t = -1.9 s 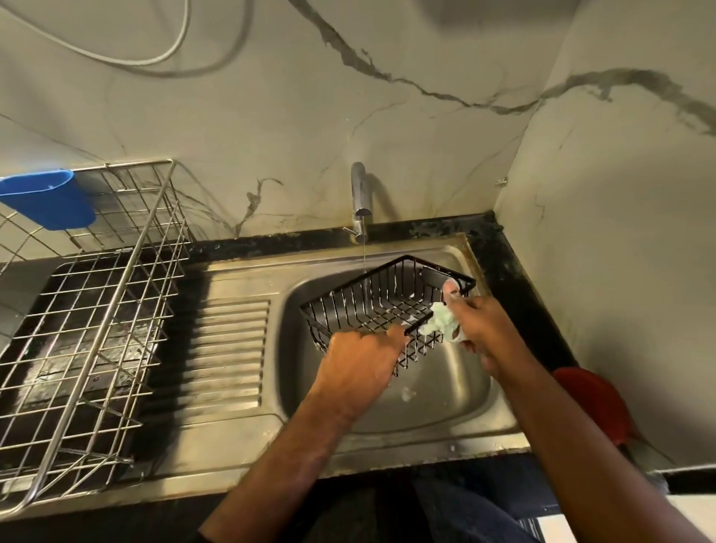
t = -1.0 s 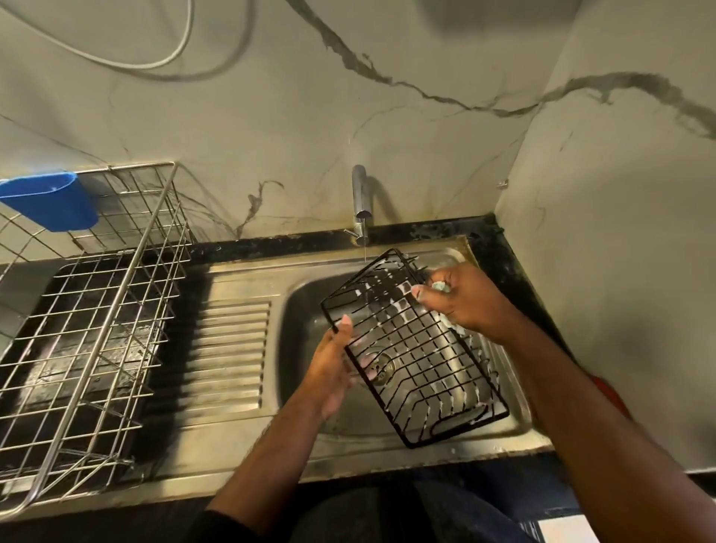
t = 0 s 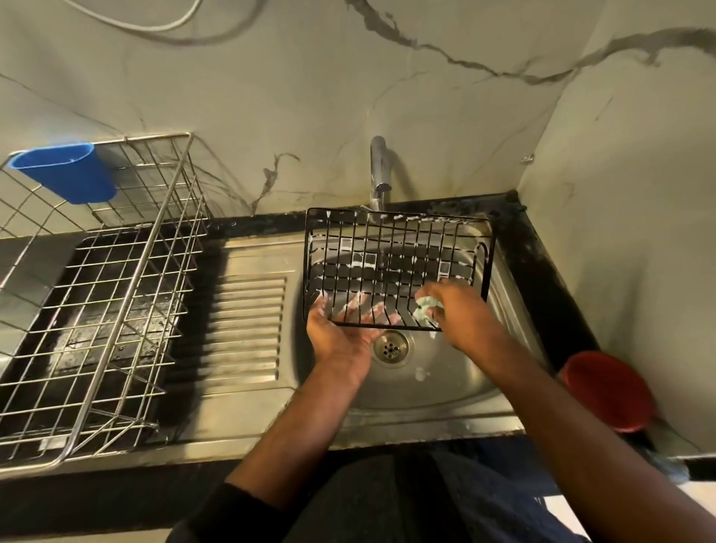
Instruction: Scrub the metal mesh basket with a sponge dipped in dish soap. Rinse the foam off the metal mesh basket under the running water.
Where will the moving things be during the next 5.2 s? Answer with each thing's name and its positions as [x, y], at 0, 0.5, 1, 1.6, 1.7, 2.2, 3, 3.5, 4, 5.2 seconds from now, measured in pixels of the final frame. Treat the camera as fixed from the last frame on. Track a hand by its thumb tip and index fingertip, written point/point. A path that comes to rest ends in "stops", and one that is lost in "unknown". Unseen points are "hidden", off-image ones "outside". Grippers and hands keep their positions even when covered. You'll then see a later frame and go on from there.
black wire mesh basket: [397, 269] [412, 270] [411, 273] [474, 308] [488, 311] [479, 305] [400, 287] [380, 301] [380, 295] [375, 282]
pale green soapy sponge: [427, 309] [405, 320] [434, 312] [568, 349] [587, 359] [624, 373] [593, 378] stops
left hand: [334, 299]/[346, 292] [333, 298]/[344, 283] [347, 303]/[360, 306] [405, 316]/[399, 336] [416, 316]/[409, 334] [414, 313]/[411, 345] [335, 308]/[350, 322] [329, 312]/[336, 321] [327, 288]/[319, 298] [340, 263]/[342, 263]
right hand: [431, 309]/[418, 296] [408, 324]/[392, 322] [451, 309]/[426, 300] [593, 353]/[578, 327] [620, 366]/[608, 339] [654, 383]/[638, 358] [478, 287]/[477, 278] [376, 205]/[366, 207] [369, 204]/[365, 206] [369, 200]/[372, 202]

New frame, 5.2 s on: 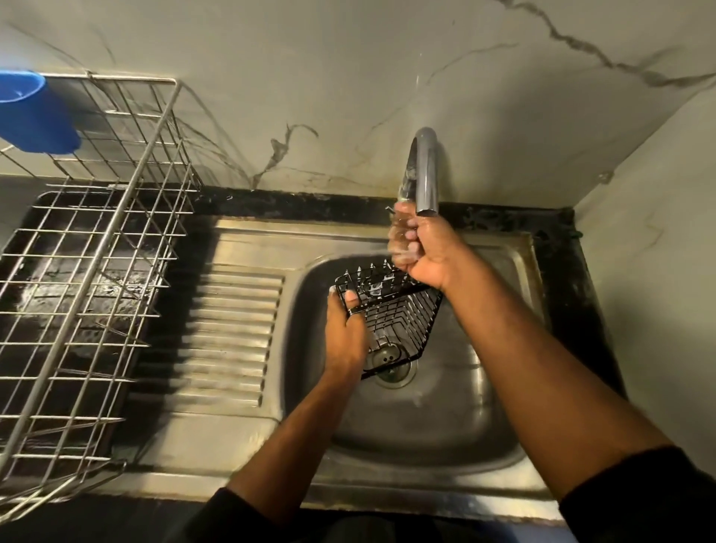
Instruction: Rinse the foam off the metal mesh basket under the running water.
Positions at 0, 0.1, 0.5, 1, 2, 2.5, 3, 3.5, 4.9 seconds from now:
black wire mesh basket: [390, 316] [390, 311] [399, 306] [446, 303] [427, 311] [431, 307] [425, 306] [427, 321] [426, 330]
left hand: [352, 288]/[354, 281] [351, 285]/[355, 280] [360, 284]/[362, 276] [413, 260]/[423, 260] [409, 255]/[418, 255] [426, 246]/[435, 237] [382, 253]/[404, 266] [394, 301]/[416, 311] [389, 292]/[409, 300]
right hand: [400, 211]/[405, 219] [399, 207]/[403, 218] [402, 225]/[392, 238] [437, 233]/[430, 228] [440, 253]/[443, 291] [452, 254]/[444, 278] [452, 253]/[443, 279] [457, 265]/[448, 281] [470, 277]/[459, 300]

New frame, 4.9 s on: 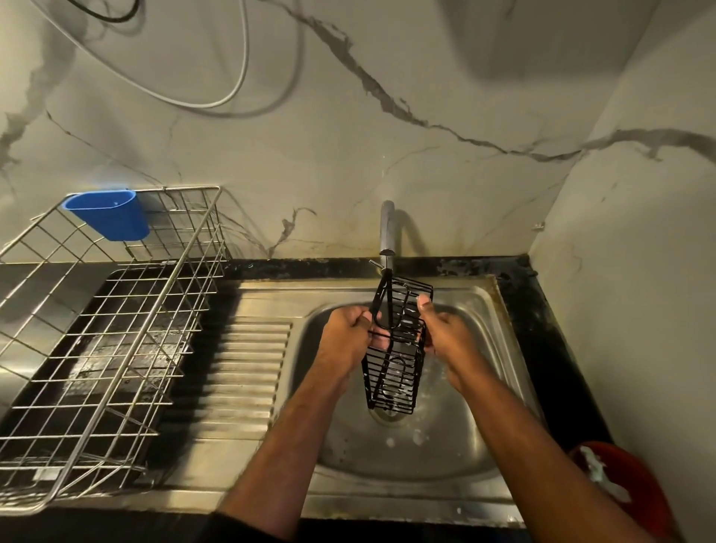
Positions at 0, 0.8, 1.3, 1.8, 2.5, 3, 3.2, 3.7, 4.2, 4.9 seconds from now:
black wire mesh basket: [397, 341] [389, 335] [386, 331] [383, 327] stops
left hand: [365, 312]/[381, 318] [358, 310]/[373, 314] [354, 308]/[370, 311] [351, 304]/[368, 307] [352, 303]/[367, 309] [349, 301]/[367, 306] [350, 300]/[366, 307] [351, 303]/[367, 306] stops
right hand: [422, 295]/[425, 321] [414, 292]/[410, 320] [409, 288]/[404, 316] [408, 287]/[403, 312] [409, 285]/[399, 309] [408, 285]/[400, 310] [406, 284]/[399, 310] [406, 281]/[402, 314] [407, 284]/[398, 308] [404, 280]/[410, 312]

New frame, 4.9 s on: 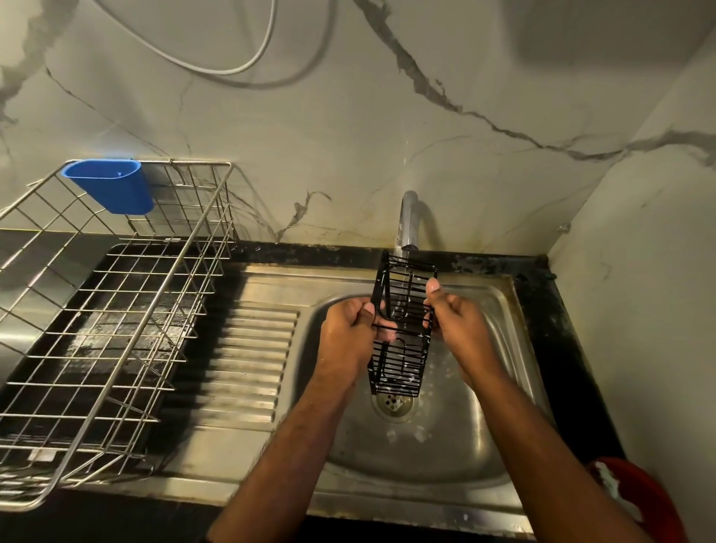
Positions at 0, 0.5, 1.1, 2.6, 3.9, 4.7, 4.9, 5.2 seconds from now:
left hand: [367, 304]/[385, 306] [365, 300]/[383, 301] [371, 298]/[392, 301] [384, 309]/[398, 305] [381, 309]/[393, 304] [392, 311]/[404, 306] [395, 311]/[409, 309] [406, 312]/[412, 310]
right hand: [429, 280]/[428, 312] [427, 279]/[427, 313] [436, 278]/[432, 311] [432, 300]/[426, 290] [429, 317]/[423, 305] [442, 321]/[440, 303] [447, 319]/[442, 304] [455, 325]/[460, 305]

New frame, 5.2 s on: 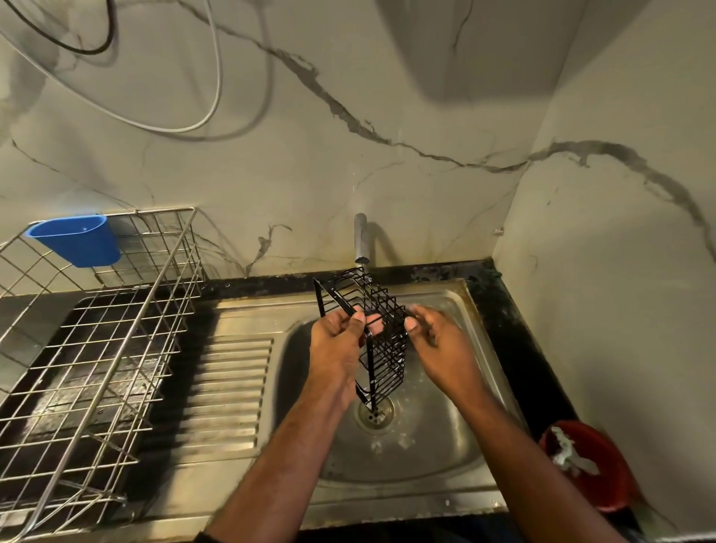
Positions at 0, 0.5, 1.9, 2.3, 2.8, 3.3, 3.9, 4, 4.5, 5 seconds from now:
black wire mesh basket: [369, 334] [376, 334] [377, 323] stops
left hand: [362, 313]/[368, 312] [381, 313]/[383, 313] [312, 292]/[335, 303] [334, 305]/[322, 284] [326, 292]/[330, 299] [328, 295]/[329, 294] stops
right hand: [407, 320]/[411, 303] [386, 347]/[418, 294] [392, 341]/[401, 309] [394, 340]/[398, 306] [396, 327]/[403, 293] [407, 317]/[405, 282] [410, 306]/[403, 271] [408, 304]/[402, 270] stops

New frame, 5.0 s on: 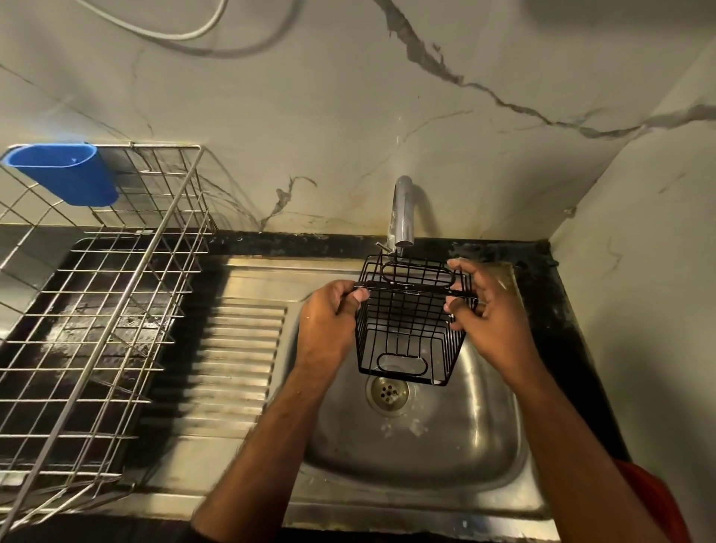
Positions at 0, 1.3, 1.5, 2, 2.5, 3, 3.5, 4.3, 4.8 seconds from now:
black wire mesh basket: [412, 318] [402, 311] [400, 310] [396, 307] [392, 304] [393, 302] [397, 298] [396, 319] [399, 327]
left hand: [360, 286]/[362, 285] [353, 290]/[355, 288] [350, 288]/[353, 286] [348, 287]/[350, 285] [344, 281]/[348, 280] [345, 281]/[349, 280] [347, 285]/[351, 282] [355, 298]/[353, 309] [362, 309]/[360, 320]
right hand: [451, 301]/[450, 262] [438, 298]/[437, 258] [435, 296]/[436, 255] [430, 295]/[432, 253] [426, 289]/[429, 248] [430, 292]/[432, 248] [434, 300]/[437, 263] [433, 299]/[429, 263] [444, 284]/[448, 249]

